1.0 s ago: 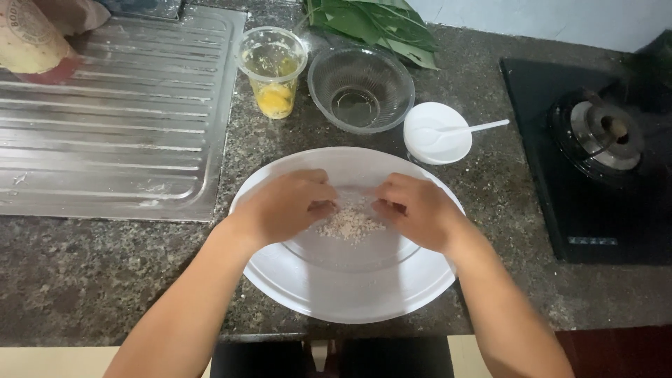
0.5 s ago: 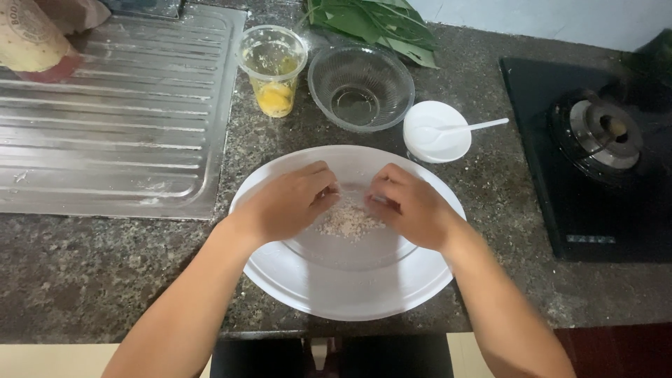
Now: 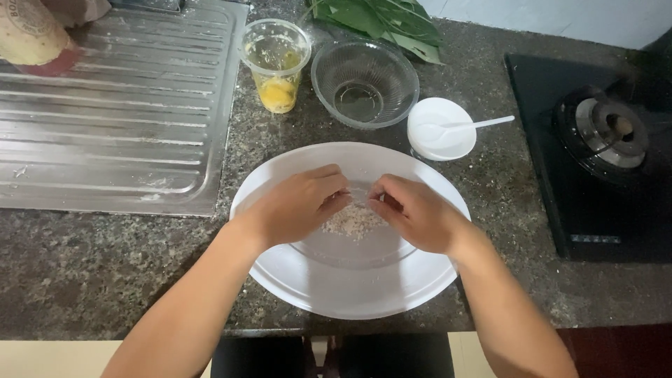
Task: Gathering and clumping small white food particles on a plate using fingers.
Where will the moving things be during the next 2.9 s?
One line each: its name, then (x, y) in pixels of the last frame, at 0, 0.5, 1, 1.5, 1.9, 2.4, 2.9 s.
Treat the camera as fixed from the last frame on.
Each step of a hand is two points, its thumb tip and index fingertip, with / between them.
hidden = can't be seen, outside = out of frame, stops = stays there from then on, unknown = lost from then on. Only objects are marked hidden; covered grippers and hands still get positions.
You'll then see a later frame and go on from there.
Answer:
left hand: (343, 198)/(340, 204) (345, 206)/(343, 205) (335, 201)/(340, 200) (309, 214)/(314, 213) (323, 219)/(316, 216) (340, 215)/(333, 209) (317, 226)/(307, 214)
right hand: (373, 202)/(372, 208) (372, 208)/(370, 208) (372, 210)/(372, 210) (374, 210)/(368, 212) (364, 217)/(359, 218) (369, 210)/(377, 218) (381, 220)/(381, 215)

